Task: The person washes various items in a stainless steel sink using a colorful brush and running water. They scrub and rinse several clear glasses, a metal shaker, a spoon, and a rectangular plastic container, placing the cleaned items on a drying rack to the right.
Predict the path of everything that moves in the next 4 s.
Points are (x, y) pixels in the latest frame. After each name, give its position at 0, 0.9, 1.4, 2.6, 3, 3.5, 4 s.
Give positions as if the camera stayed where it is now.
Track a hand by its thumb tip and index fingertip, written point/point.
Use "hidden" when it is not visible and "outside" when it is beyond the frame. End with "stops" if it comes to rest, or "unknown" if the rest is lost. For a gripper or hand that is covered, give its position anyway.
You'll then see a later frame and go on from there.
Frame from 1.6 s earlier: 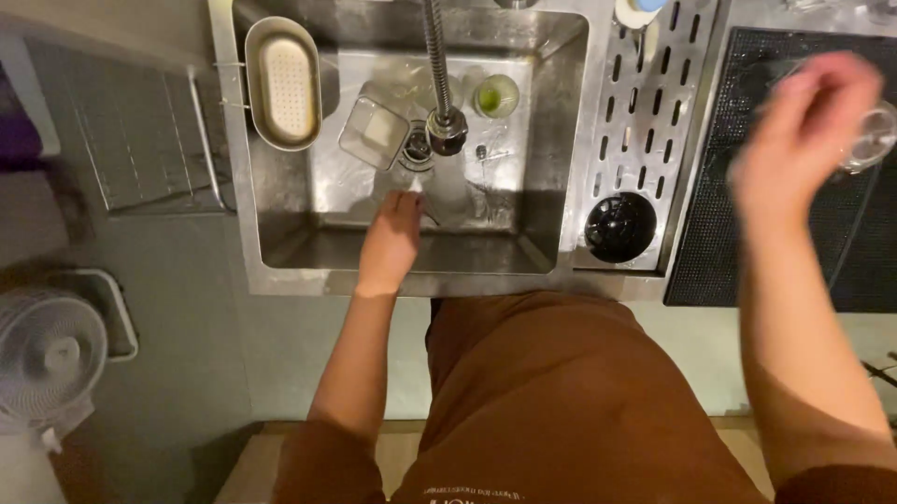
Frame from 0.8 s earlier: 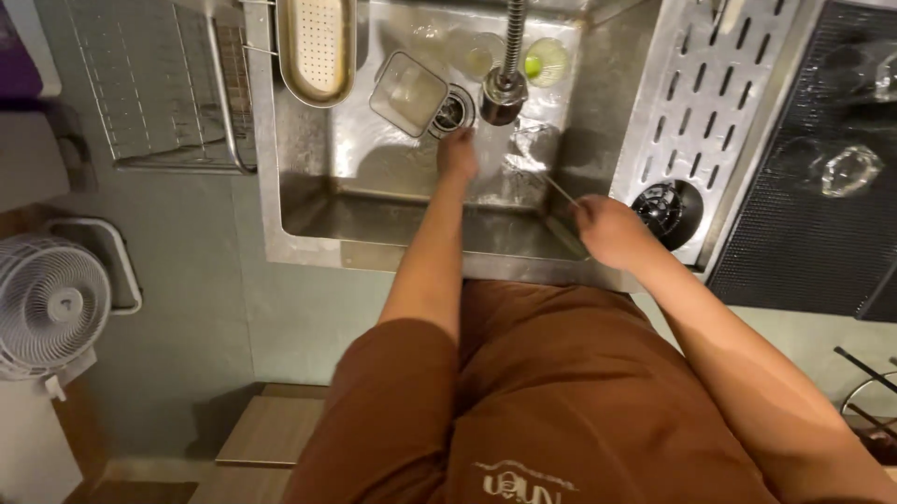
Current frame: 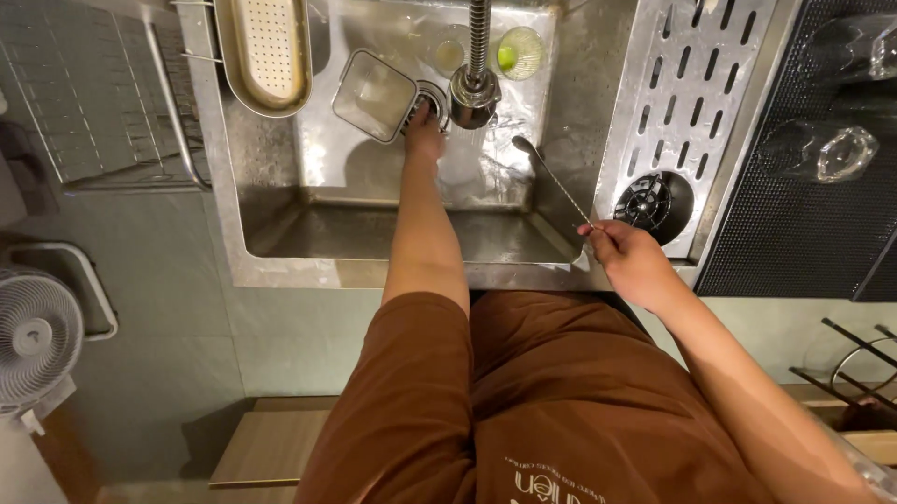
twisted metal bar spoon: (556, 183) (567, 183) (559, 188) (443, 165) (523, 198) (527, 219) (519, 198)
small metal spoon: hidden hidden (427, 132) (393, 137) (512, 172) (514, 193) (511, 176)
left hand: (428, 104)/(422, 95) (401, 121)/(404, 118) (427, 119)/(427, 123) (405, 132)/(390, 124) (467, 123)/(471, 117) (490, 128)/(492, 121) (458, 105)/(469, 106)
right hand: (593, 235)/(581, 234) (601, 237)/(589, 235) (593, 238)/(582, 238) (471, 178)/(476, 184) (542, 225)/(539, 236) (537, 224)/(524, 236) (543, 218)/(534, 233)

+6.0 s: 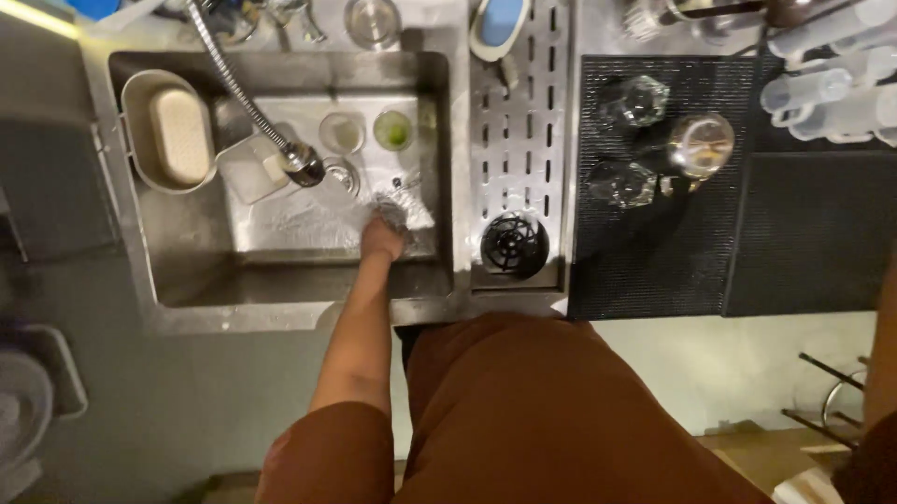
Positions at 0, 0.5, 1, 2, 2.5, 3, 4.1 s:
clear ribbed glass: (341, 133) (341, 133) (341, 133) (327, 231) (359, 218) (322, 257) (268, 250)
left hand: (407, 227)/(384, 216) (393, 188)/(358, 177) (365, 175)/(353, 155) (314, 211)/(331, 211) (380, 244)/(349, 200) (310, 229)/(341, 230) (298, 278)/(276, 225)

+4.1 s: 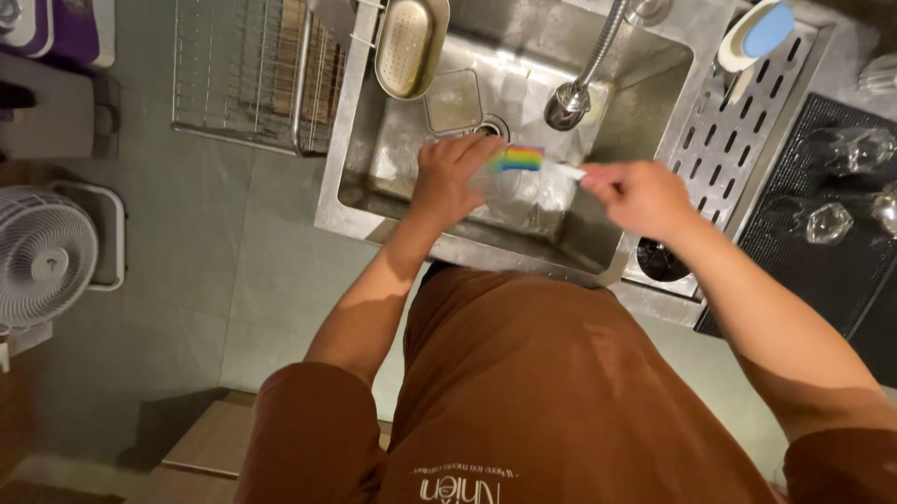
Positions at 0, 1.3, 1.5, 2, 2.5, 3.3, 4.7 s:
clear ribbed glass: (476, 168) (473, 169) (508, 172) (532, 144) (507, 172) (531, 165) (558, 167)
rainbow sponge brush with white handle: (558, 168) (553, 174) (577, 29) hidden hidden hidden hidden
left hand: (481, 204)/(504, 145) (472, 201)/(473, 144) (507, 202)/(509, 147) (546, 178)/(535, 126) (520, 156)/(516, 157) (512, 193)/(524, 142) (573, 195)/(552, 152)
right hand: (577, 200)/(570, 200) (584, 188)/(569, 207) (596, 52)/(574, 88) (670, 166)/(636, 181) (537, 171)/(542, 183) (531, 169)/(540, 151) (581, 167)/(539, 187)

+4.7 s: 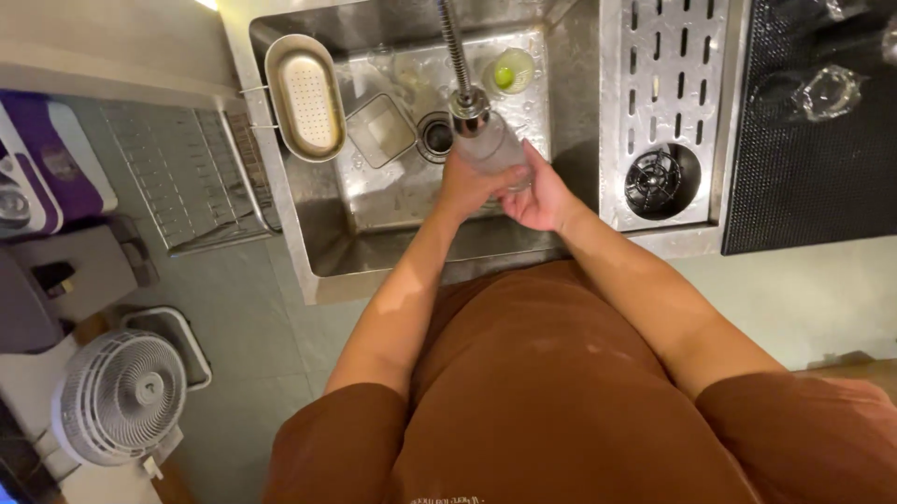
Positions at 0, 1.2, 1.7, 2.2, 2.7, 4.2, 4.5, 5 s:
clear ribbed glass: (493, 154) (668, 182) (753, 200) outside hidden hidden hidden hidden
ribbed glass with green residue: (510, 71) (510, 71) (509, 79) (491, 129) (477, 167) (449, 192) (421, 205) (443, 208)
rainbow sponge brush with white handle: hidden hidden hidden hidden hidden hidden (461, 142) (501, 207)
left hand: (527, 170)/(491, 132) (513, 100)/(471, 46) (512, 99)/(478, 74) (498, 158)/(454, 135) (466, 159)/(443, 127) (449, 158)/(480, 165) (461, 213)/(440, 170) (470, 225)/(452, 165)
right hand: (526, 135)/(497, 169) (656, 198)/(689, 174) (750, 220)/(782, 182) outside outside unknown

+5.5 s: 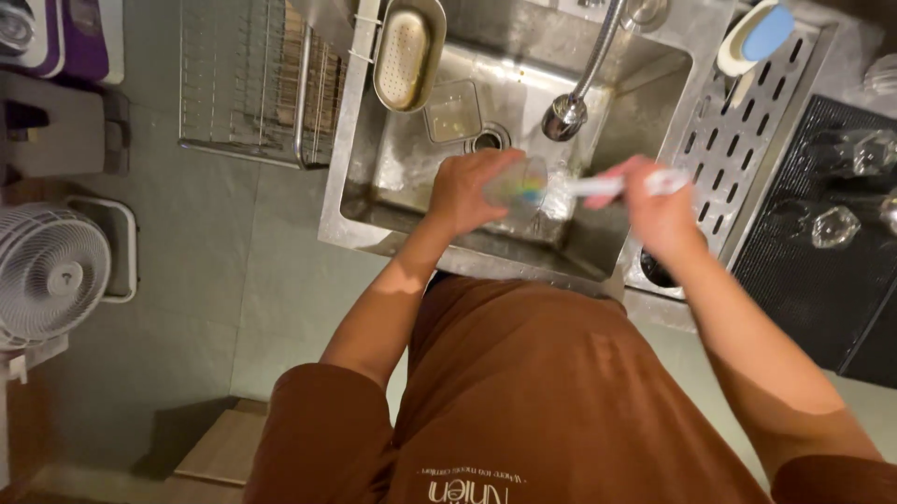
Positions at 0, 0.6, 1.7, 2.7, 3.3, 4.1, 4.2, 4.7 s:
ribbed glass with green residue: (510, 188) (521, 187) (538, 153) (506, 202) (521, 183) (535, 170) (541, 176) (564, 179)
rainbow sponge brush with white handle: (589, 186) (570, 170) hidden hidden hidden hidden hidden hidden
left hand: (507, 214)/(519, 151) (509, 214)/(519, 153) (550, 191)/(531, 130) (533, 219)/(535, 188) (513, 213)/(520, 148) (563, 189)/(536, 139) (563, 190)/(535, 139) (535, 176)/(528, 156)
right hand: (614, 158)/(594, 176) (594, 152)/(566, 167) (693, 187)/(665, 191) (510, 164)/(520, 177) (539, 164)/(533, 166) (559, 179)/(549, 188) (569, 177)/(542, 190) (593, 170)/(600, 176)

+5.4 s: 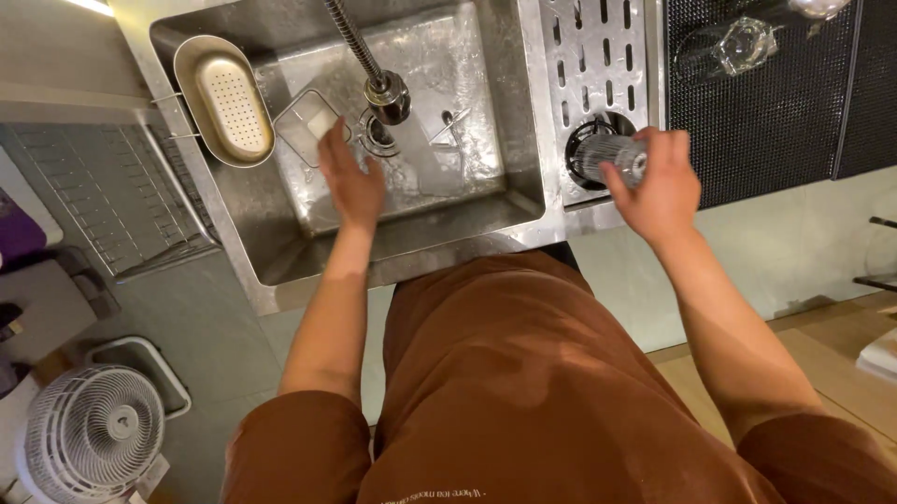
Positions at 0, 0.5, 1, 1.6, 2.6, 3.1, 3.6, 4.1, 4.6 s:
ribbed glass with green residue: (612, 160) (606, 147) (845, 111) (852, 64) (767, 106) stops
rainbow sponge brush with white handle: hidden hidden hidden hidden hidden hidden outside (363, 129) (389, 128)
clear rectangular plastic container: (311, 127) (334, 119) (395, 142) (395, 131) (410, 163) (414, 141) (399, 184) (387, 185) (350, 174)
left hand: (369, 158)/(338, 114) (319, 153)/(289, 117) (413, 175)/(351, 130) (418, 160)/(350, 103) (345, 134)/(387, 141) (452, 177)/(393, 117) (353, 159)/(394, 156) (370, 172)/(340, 160) (400, 197)/(324, 153)
right hand: (607, 170)/(642, 138) (591, 165)/(626, 139) (828, 104)/(887, 95) (861, 73)/(869, 80) (346, 134)/(326, 43) (205, 11)/(251, 6) outside (379, 108)/(376, 115) (419, 96)/(403, 114)

